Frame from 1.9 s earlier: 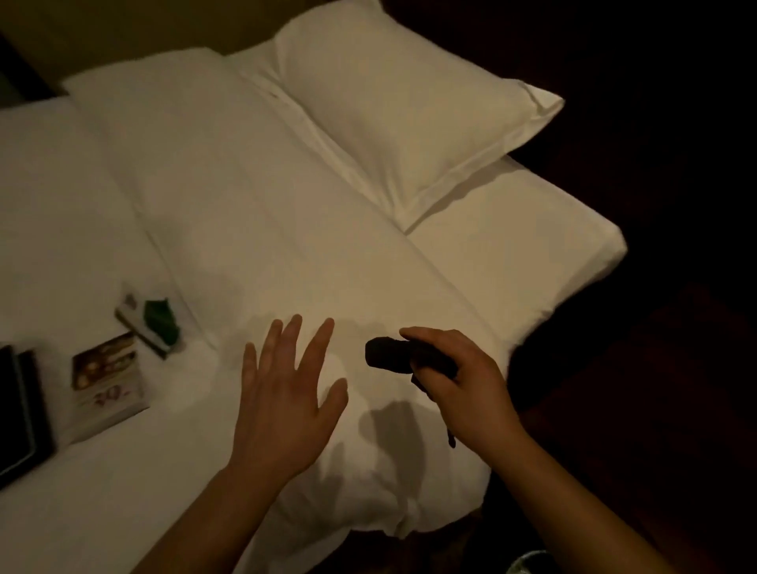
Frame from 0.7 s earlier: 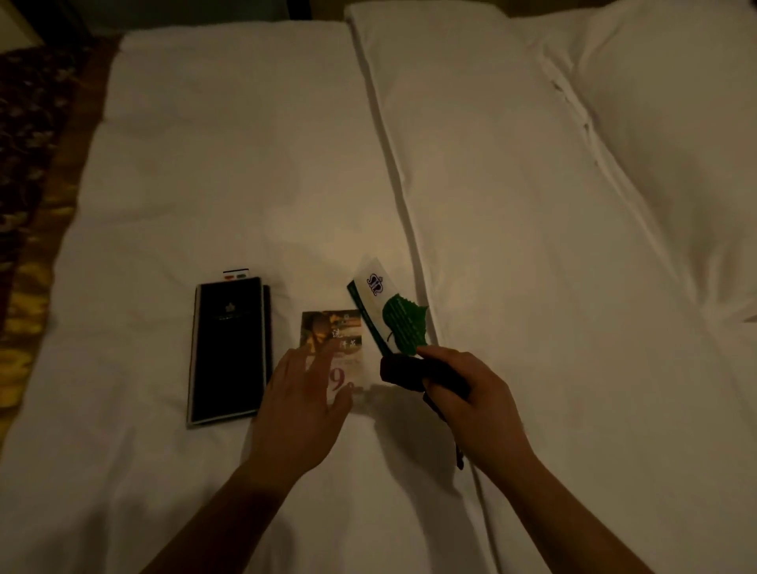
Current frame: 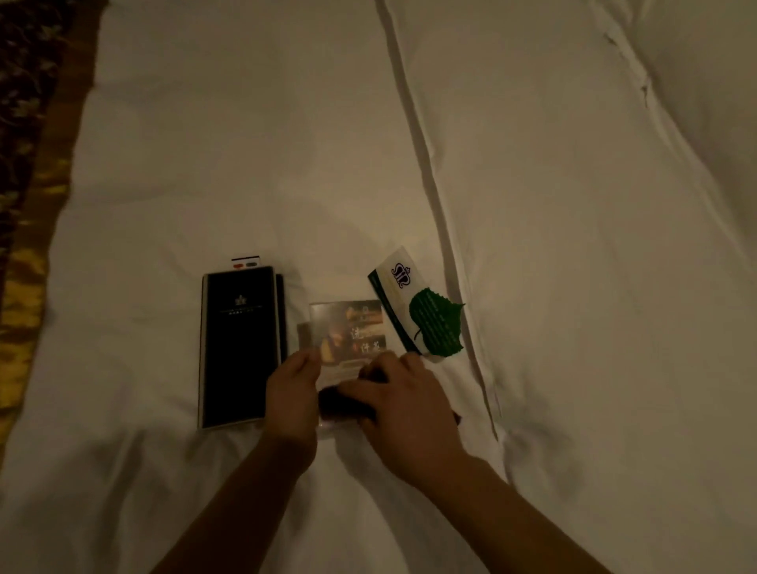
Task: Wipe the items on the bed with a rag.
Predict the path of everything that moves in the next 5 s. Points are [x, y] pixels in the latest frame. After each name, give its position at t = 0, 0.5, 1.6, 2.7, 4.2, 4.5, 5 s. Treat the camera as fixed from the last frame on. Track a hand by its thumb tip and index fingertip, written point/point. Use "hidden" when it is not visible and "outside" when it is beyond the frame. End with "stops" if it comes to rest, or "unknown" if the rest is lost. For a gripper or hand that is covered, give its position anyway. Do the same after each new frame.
dark rag: [352, 396] [348, 397] [426, 457] [384, 435] [372, 468] [406, 449] [404, 427]
clear acrylic advertisement stand: [350, 355] [356, 398] [352, 388] [346, 397] [336, 418] [313, 401] [317, 407]
left hand: [319, 359]/[333, 363] [319, 382]/[339, 387] [315, 367]/[331, 361] [342, 369]/[386, 373] [332, 377]/[371, 381] [289, 358]/[337, 353] [291, 363]/[334, 366]
right hand: [354, 406]/[332, 381] [353, 413]/[349, 385] [398, 429]/[390, 421] [385, 440]/[365, 414] [372, 465]/[345, 445] [401, 458]/[381, 424] [391, 434]/[397, 393]

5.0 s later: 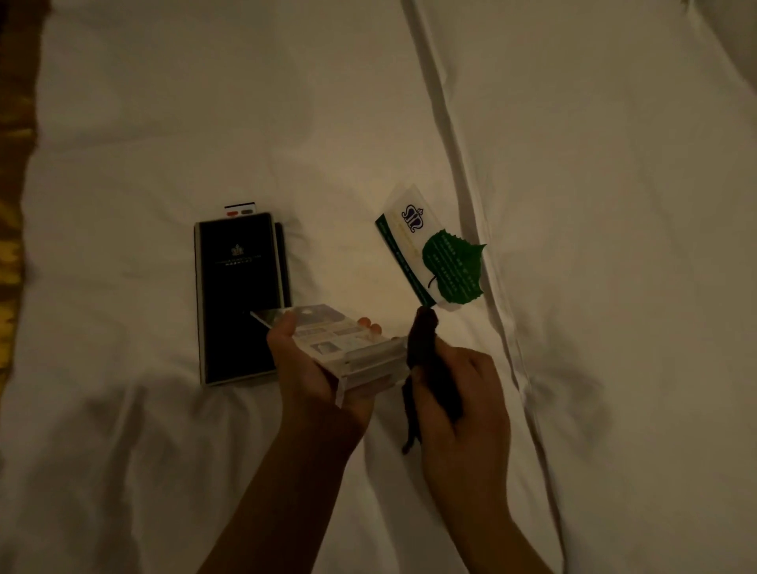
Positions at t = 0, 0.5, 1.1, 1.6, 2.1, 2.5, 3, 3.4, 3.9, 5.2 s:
dark rag: [431, 369] [456, 370] [433, 322] [429, 331] [369, 342] [272, 330] [239, 314] [277, 353] [313, 361] [244, 396]
clear acrylic advertisement stand: [337, 347] [366, 335] [399, 380] [381, 368] [331, 345] stops
black leather folder with remote: [240, 297] [240, 297] [240, 297] [240, 297] [247, 296] [239, 312] [230, 363] [240, 353] [246, 356] [209, 388]
left hand: [302, 307]/[349, 309] [336, 314]/[366, 311] [372, 357]/[390, 362] [373, 359]/[376, 339] [260, 311]/[232, 314] [256, 312]/[248, 309] [192, 340]/[254, 350] [216, 333]/[256, 339] [247, 343]/[248, 344] [211, 366]/[288, 352]
right hand: [417, 377]/[421, 334] [446, 357]/[440, 326] [443, 335]/[428, 305] [439, 345]/[423, 318] [379, 355]/[365, 328] [282, 344]/[267, 318] [243, 330]/[237, 300] [286, 367]/[274, 339] [311, 378]/[302, 346] [251, 417]/[230, 374]

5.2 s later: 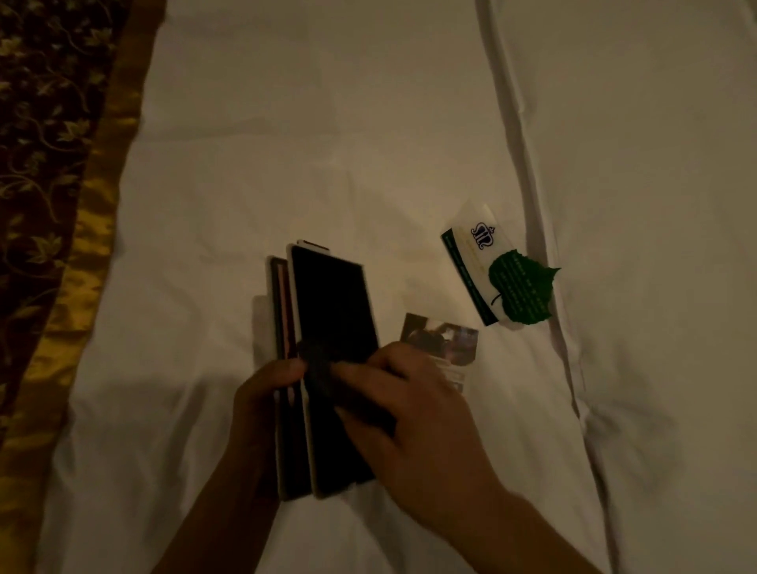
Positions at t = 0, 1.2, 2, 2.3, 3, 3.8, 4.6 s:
dark rag: [337, 385] [440, 352] [482, 369] [491, 353] [531, 346] [476, 277] [523, 278]
black leather folder with remote: [325, 369] [371, 349] [368, 313] [417, 308] hidden hidden hidden
white sign with green leaf: [499, 269] [499, 269] [499, 269] [499, 269] [499, 269] [468, 319] [510, 277]
left hand: [302, 353]/[369, 350] [295, 362]/[342, 345] [316, 352]/[313, 277] [364, 370]/[350, 295] [463, 248]/[435, 199] [452, 276]/[469, 276] [395, 246]/[409, 246]
right hand: [344, 406]/[325, 362] [422, 341]/[418, 327] [464, 357]/[461, 337] [479, 338]/[476, 328] [515, 329]/[521, 312] [483, 296]/[476, 250] [508, 371]/[508, 242]

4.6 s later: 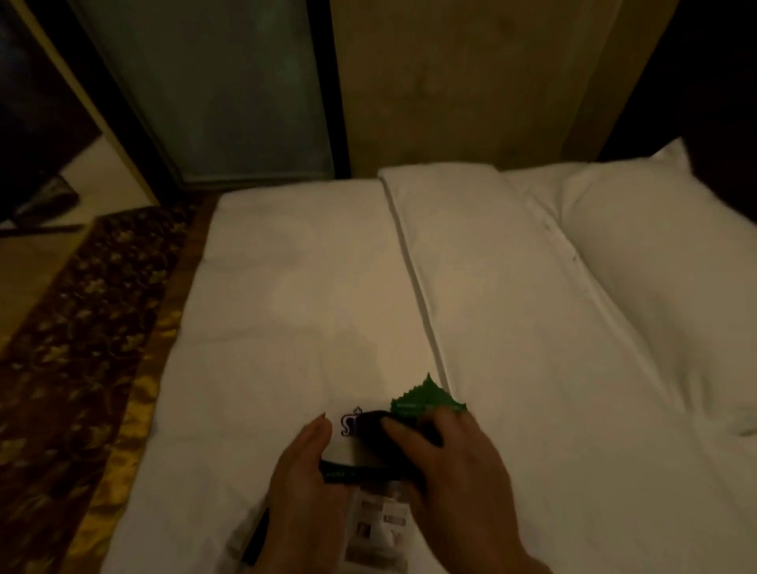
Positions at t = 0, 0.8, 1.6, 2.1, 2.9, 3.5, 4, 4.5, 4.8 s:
dark rag: [388, 440] [634, 461] hidden outside hidden outside hidden hidden outside
white sign with green leaf: [390, 436] [487, 524] [639, 424] [594, 323] [465, 409] hidden [248, 256] [278, 263] [392, 339]
left hand: [327, 424]/[341, 416] [309, 507]/[341, 466] [418, 405]/[471, 368] [385, 314]/[397, 286] unknown
right hand: [387, 494]/[376, 424] [656, 560]/[607, 434] unknown

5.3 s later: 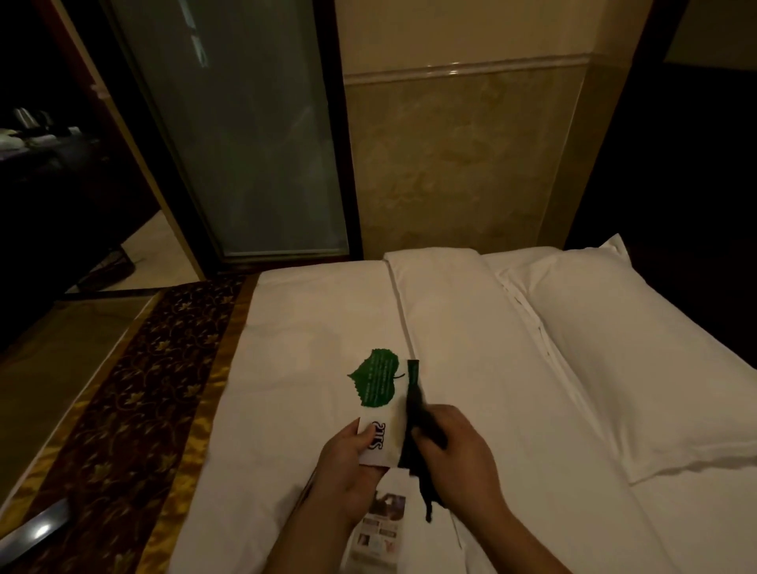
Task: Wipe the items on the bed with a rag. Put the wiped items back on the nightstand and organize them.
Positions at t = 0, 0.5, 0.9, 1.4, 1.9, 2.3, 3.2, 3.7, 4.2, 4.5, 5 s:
dark rag: [420, 440] [415, 473] [441, 493] outside outside outside hidden hidden outside outside outside
white sign with green leaf: [384, 408] [372, 461] [362, 468] [426, 515] outside outside outside outside outside outside outside
left hand: [374, 433]/[386, 422] [368, 481]/[368, 466] [355, 485]/[355, 469] [411, 529]/[415, 507] outside outside outside outside outside outside outside
right hand: [418, 428]/[408, 409] [412, 473]/[412, 466] [435, 485]/[431, 492] outside outside outside unknown

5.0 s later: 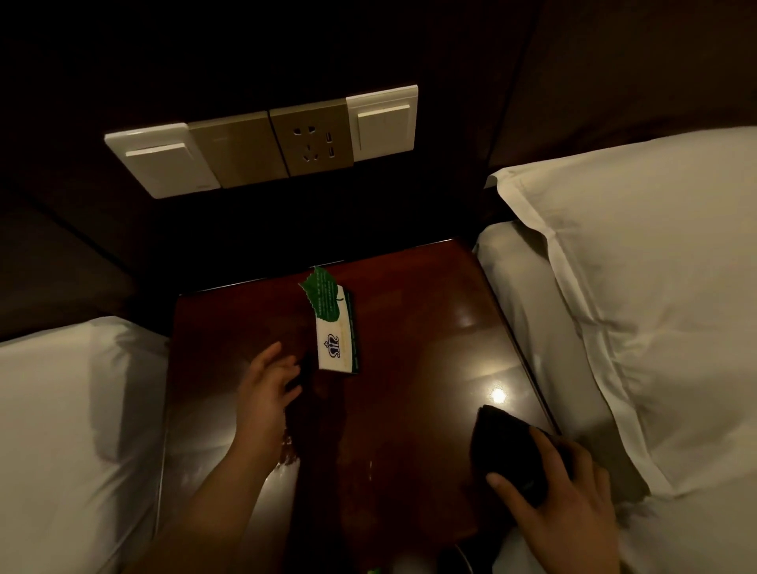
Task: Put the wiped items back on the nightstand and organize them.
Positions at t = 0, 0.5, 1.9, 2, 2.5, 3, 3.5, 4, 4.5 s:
left hand: [290, 368]/[284, 342] [333, 398]/[298, 337] outside/[120, 465] outside/[42, 512] unknown
right hand: [492, 478]/[529, 433] [533, 475]/[544, 429] outside/[638, 413] outside/[635, 447] unknown

